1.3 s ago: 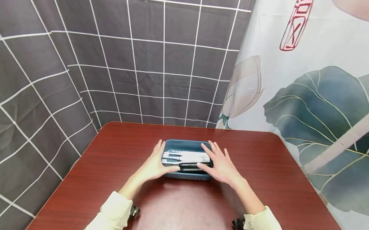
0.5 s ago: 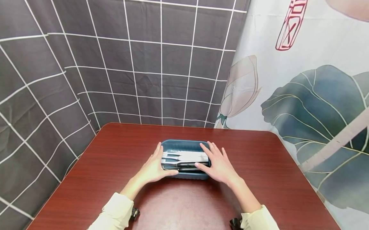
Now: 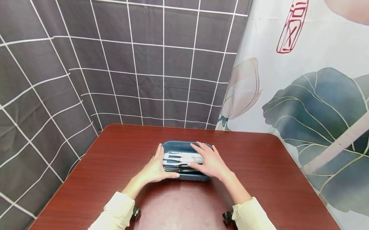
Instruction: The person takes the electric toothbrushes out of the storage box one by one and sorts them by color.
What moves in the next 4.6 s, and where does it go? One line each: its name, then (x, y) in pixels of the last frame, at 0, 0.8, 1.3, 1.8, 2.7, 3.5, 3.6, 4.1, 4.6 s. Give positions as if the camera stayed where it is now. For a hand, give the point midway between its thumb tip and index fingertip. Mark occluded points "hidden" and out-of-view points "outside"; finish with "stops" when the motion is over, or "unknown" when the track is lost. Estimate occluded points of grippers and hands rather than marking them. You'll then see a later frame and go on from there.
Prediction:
white electric toothbrush: (186, 155) (186, 155) (185, 155) (184, 156) (184, 156) (188, 149) (188, 148) (202, 141) (228, 129)
right hand: (192, 155) (185, 158) (183, 159) (182, 160) (183, 159) (186, 150) (187, 148) (201, 135) (231, 124)

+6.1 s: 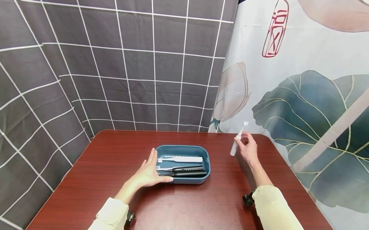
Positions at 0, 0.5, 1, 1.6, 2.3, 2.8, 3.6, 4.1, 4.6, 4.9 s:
white electric toothbrush: (182, 159) (182, 159) (182, 159) (182, 159) (180, 160) (180, 161) (182, 155) (188, 142) (205, 135) (218, 136)
right hand: (241, 137) (240, 137) (240, 139) (186, 152) (179, 160) (180, 162) (180, 155) (187, 144) (206, 135) (220, 135)

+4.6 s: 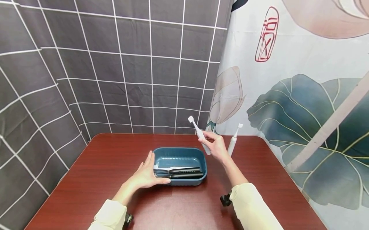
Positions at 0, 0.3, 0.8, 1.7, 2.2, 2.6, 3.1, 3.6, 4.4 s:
white electric toothbrush: (201, 137) (214, 137) (233, 140) (242, 145) stops
right hand: (202, 137) (215, 136) (235, 140) (246, 145) (245, 145) (244, 144) (244, 144) (250, 142) (195, 144)

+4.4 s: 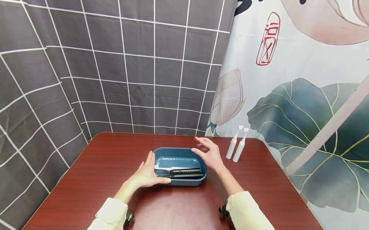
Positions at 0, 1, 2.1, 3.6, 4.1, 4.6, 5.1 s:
white electric toothbrush: (178, 168) (178, 168) (176, 167) (180, 155) (182, 152) (198, 141) (229, 142)
right hand: (196, 145) (176, 163) (175, 165) (178, 157) (179, 153) (197, 141) (229, 143)

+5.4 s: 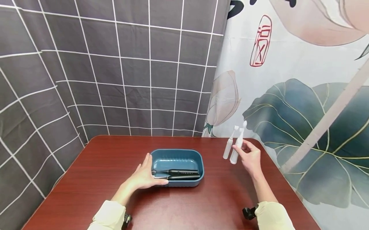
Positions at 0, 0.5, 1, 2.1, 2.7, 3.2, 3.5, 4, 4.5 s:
white electric toothbrush: (238, 144) (249, 148) (245, 150) stops
right hand: (239, 144) (250, 148) (248, 150) (245, 148) (245, 151) (257, 148) (237, 141) (187, 153) (175, 165)

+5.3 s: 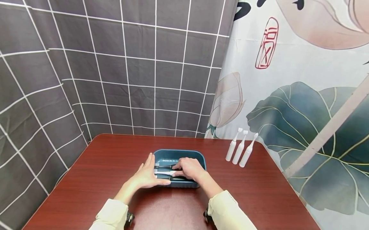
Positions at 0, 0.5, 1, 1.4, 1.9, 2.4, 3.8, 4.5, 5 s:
white electric toothbrush: (176, 174) (177, 173) (177, 174) (180, 163) (186, 154) (212, 140) (261, 155) (257, 156) (256, 155)
right hand: (174, 174) (174, 176) (175, 175) (179, 166) (185, 153) (213, 138) (265, 154) (260, 154) (259, 153)

